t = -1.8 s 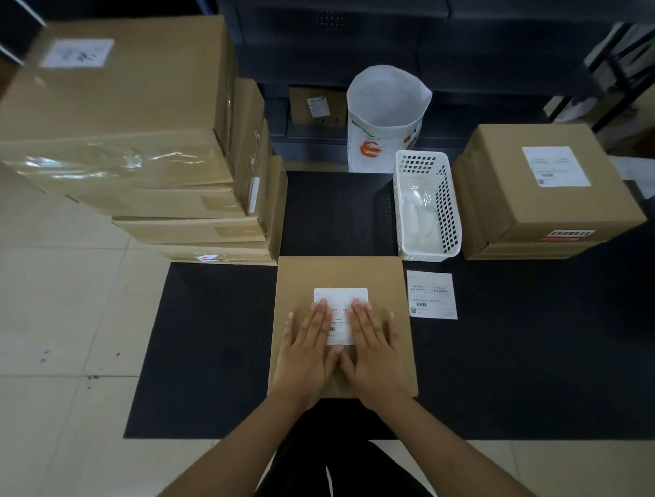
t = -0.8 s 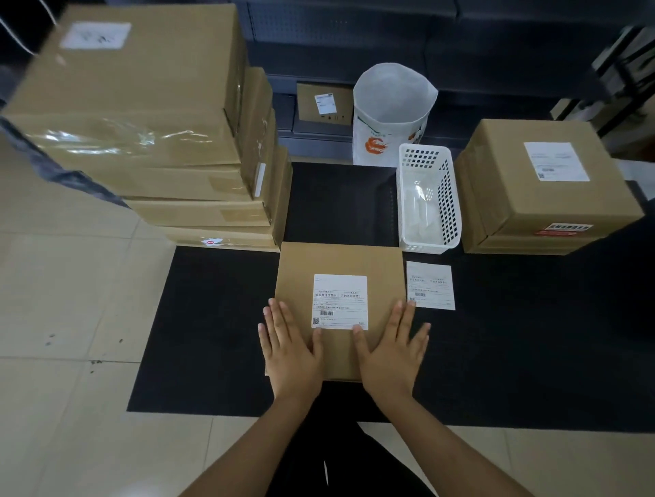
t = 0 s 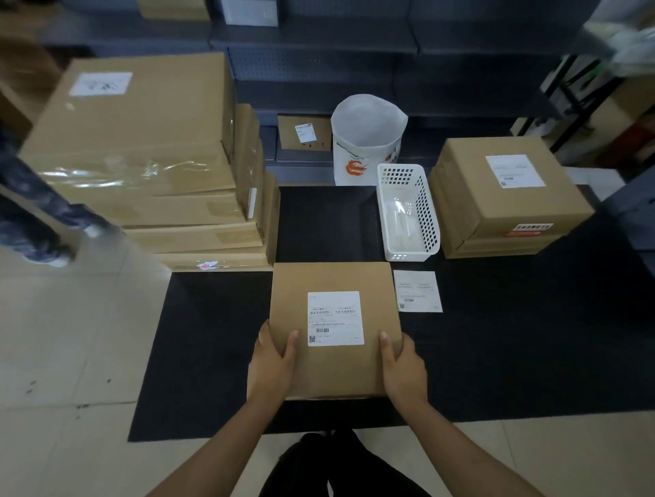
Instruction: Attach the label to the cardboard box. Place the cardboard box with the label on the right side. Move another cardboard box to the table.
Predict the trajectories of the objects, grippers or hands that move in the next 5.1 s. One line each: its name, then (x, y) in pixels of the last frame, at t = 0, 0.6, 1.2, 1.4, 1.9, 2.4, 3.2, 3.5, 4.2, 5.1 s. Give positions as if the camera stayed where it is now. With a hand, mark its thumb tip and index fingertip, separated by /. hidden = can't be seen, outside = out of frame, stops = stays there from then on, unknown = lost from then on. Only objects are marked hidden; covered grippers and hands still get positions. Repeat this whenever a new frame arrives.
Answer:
cardboard box with torn sticker patch: (335, 329) (431, 352) (510, 308) (522, 239) (500, 170) (491, 169) (519, 159) stops
cardboard box with handwritten sticker: (135, 121) (135, 121) (135, 121) (135, 121) (135, 121) (135, 121) (135, 121) (135, 121) (135, 121) (223, 141)
left hand: (295, 330)/(272, 318) (409, 361)/(377, 344) (515, 316)/(481, 297) (539, 233)/(503, 219) (516, 144)/(487, 148) (512, 139)/(481, 142) (329, 225)/(312, 204) (243, 260)/(230, 234) (31, 170)/(22, 154) (74, 108)/(70, 112)
right hand: (384, 331)/(396, 331) (502, 359)/(503, 358) (620, 317)/(606, 318) (651, 242)/(628, 250) (601, 140)/(593, 162) (594, 140)/(597, 156) (398, 207)/(396, 191) (322, 246)/(321, 222) (236, 157)/(247, 156) (215, 110)/(236, 117)

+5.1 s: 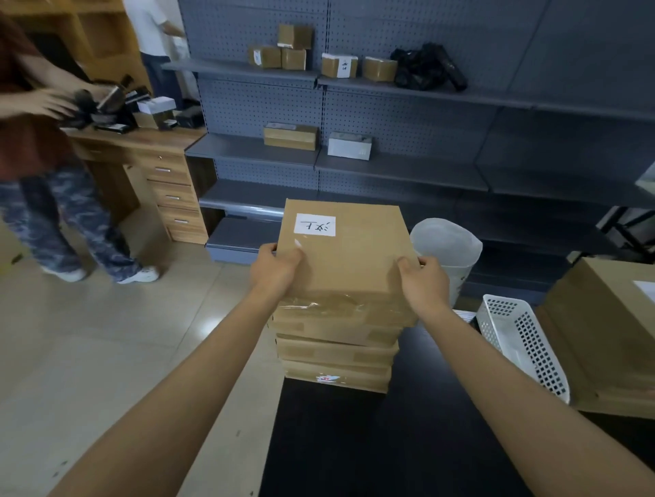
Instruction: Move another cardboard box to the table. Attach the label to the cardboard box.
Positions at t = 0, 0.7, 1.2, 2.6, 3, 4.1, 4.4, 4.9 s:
cardboard box with handwritten sticker: (345, 256) (486, 327) (465, 426) (462, 451) stops
white printed shipping label: (542, 447) (542, 447) (542, 447) (542, 447) (542, 447) (548, 451) (567, 442) (548, 395)
left hand: (298, 245)/(282, 243) (486, 327)/(450, 314) (454, 440)/(420, 418) (531, 423)/(518, 403) (531, 418)/(515, 394) (528, 416)/(516, 396) (551, 405)/(535, 409) (537, 398)/(539, 413)
right hand: (403, 257)/(410, 260) (601, 356)/(598, 359) (551, 452)/(553, 451) (566, 460)/(556, 434) (578, 479)/(556, 448) outside/(588, 495) (596, 461)/(589, 442) (592, 413)/(582, 393)

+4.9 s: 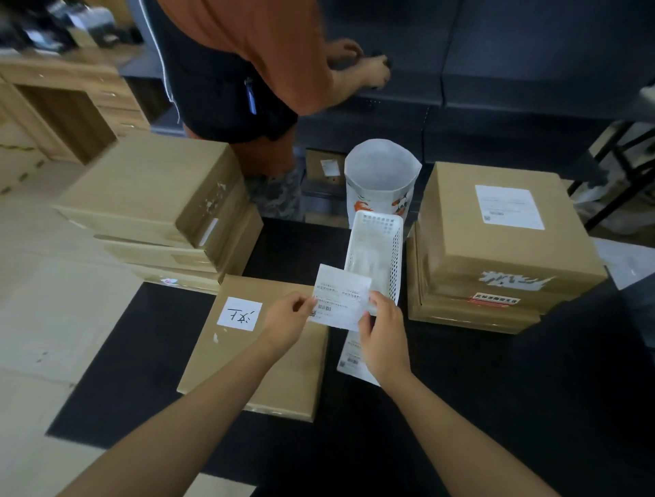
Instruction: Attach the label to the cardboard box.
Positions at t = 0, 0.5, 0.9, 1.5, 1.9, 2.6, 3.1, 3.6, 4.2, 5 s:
white printed shipping label: (341, 297) (245, 282) (231, 294) (226, 296) (231, 296) (234, 297) (233, 301) (232, 303) (233, 307) (237, 312)
left hand: (312, 296)/(313, 310) (225, 282)/(228, 292) (211, 294)/(214, 285) (237, 309)/(246, 306) (241, 308)/(251, 304) (244, 315)/(252, 305) (244, 319)/(254, 310) (243, 321)/(253, 314) (245, 324)/(255, 313) (248, 325)/(256, 317)
right hand: (364, 312)/(367, 294) (278, 301)/(270, 306) (256, 311)/(253, 311) (243, 317)/(250, 311) (248, 314)/(256, 309) (248, 314)/(262, 309) (253, 320)/(265, 313) (248, 322)/(260, 317) (249, 323)/(263, 320) (251, 326)/(263, 327)

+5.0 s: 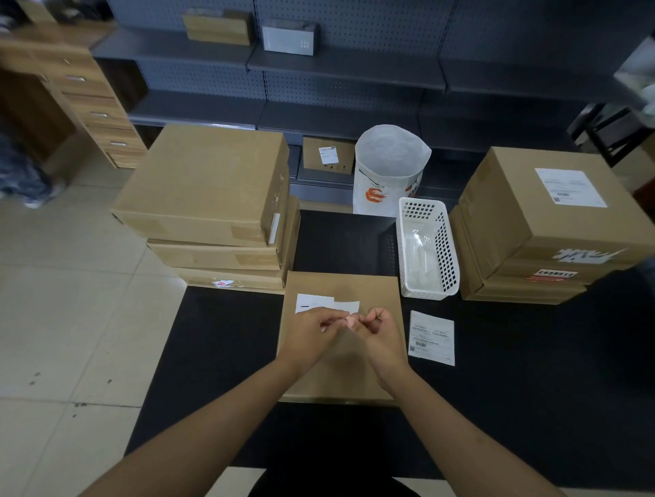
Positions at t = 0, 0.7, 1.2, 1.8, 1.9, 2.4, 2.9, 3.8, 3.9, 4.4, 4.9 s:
white printed shipping label: (338, 308) (337, 307) (330, 294) (330, 272) (337, 273) (392, 246) (407, 241) (368, 266) (356, 278) (351, 328) (363, 328)
translucent label backing sheet: hidden (344, 319) (370, 313) (384, 321) (387, 314) (430, 253) (430, 250) (422, 254) stops
left hand: (344, 320)/(348, 311) (329, 309)/(334, 308) (298, 281)/(301, 279) (311, 271)/(316, 269) (318, 270)/(322, 269) (366, 250)/(368, 248) (380, 246)/(379, 244) (367, 279)/(368, 274) (342, 281)/(343, 276) (329, 315)/(324, 322) (341, 317)/(331, 324)
right hand: (348, 321)/(363, 321) (354, 331)/(362, 325) (395, 326)/(392, 327) (401, 303)/(397, 302) (408, 298)/(402, 296) (441, 248)/(441, 243) (446, 259)/(439, 259) (378, 261)/(372, 271) (371, 272)/(362, 283) (372, 314)/(371, 319) (378, 314)/(381, 325)

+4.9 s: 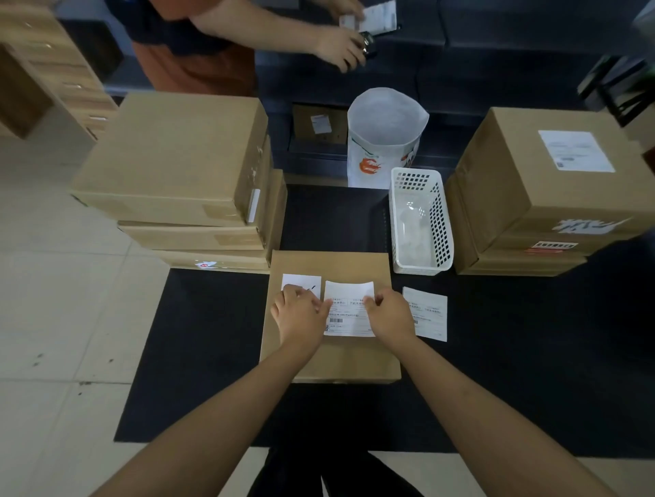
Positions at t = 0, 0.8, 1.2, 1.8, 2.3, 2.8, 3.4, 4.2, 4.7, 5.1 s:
cardboard box with handwritten sticker: (330, 316) (330, 316) (330, 316) (330, 316) (330, 316) (330, 316) (330, 316) (329, 316) (328, 325) (368, 343)
white printed shipping label: (349, 308) (351, 308) (348, 305) (348, 305) (348, 305) (348, 305) (348, 305) (346, 312) (347, 320) (396, 341)
left hand: (327, 297)/(317, 305) (331, 302)/(326, 285) (339, 326)/(337, 297) (334, 311)/(317, 287) (344, 334)/(337, 300) (326, 321)/(309, 295) (336, 348)/(321, 315) (284, 319)/(269, 315) (282, 323)/(273, 318) (323, 345)/(306, 335)
right hand: (366, 293)/(370, 304) (365, 297)/(377, 291) (349, 314)/(347, 290) (349, 313)/(373, 282) (346, 331)/(350, 303) (348, 325)/(383, 296) (344, 341)/(369, 310) (375, 328)/(398, 325) (377, 336)/(398, 333) (426, 354)/(441, 345)

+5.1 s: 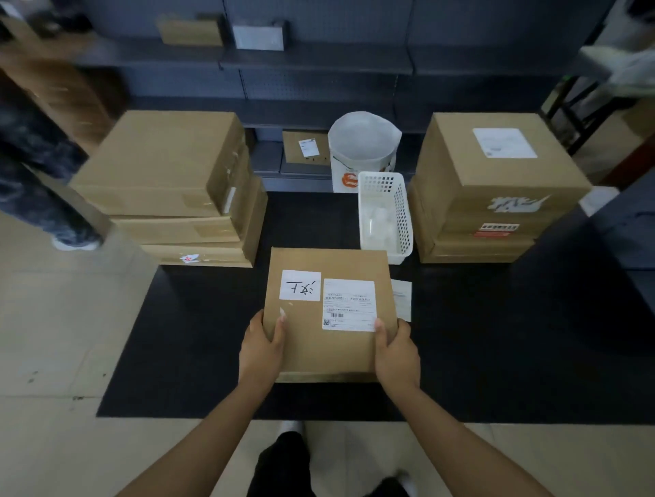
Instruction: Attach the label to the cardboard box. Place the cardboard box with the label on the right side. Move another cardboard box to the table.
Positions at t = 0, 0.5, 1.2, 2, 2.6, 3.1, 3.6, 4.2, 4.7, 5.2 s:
cardboard box with handwritten sticker: (329, 314) (441, 333) (475, 227) (450, 147) (444, 153) (461, 147) (518, 144) stops
plain cardboard box: (162, 162) (162, 162) (162, 162) (162, 162) (162, 162) (162, 162) (162, 162) (162, 162) (162, 162) (189, 170)
white printed shipping label: (349, 305) (502, 335) (566, 224) (524, 111) (518, 114) (517, 100) (545, 105) (545, 105) hidden hidden
left hand: (284, 311)/(273, 308) (451, 345)/(424, 339) (514, 239)/(475, 228) (494, 99)/(460, 120) (488, 99)/(455, 122) (448, 98)/(450, 125) (308, 145)/(297, 153) (206, 119)/(201, 123) (111, 141)/(107, 136) (101, 155)/(104, 166)
right hand: (380, 319)/(398, 317) (558, 361)/(564, 360) outside (602, 101)/(601, 123) (604, 102)/(606, 121) (573, 77)/(570, 73) (369, 152)/(370, 145) (279, 147)/(285, 141) (202, 153)/(215, 147) (204, 156)/(228, 174)

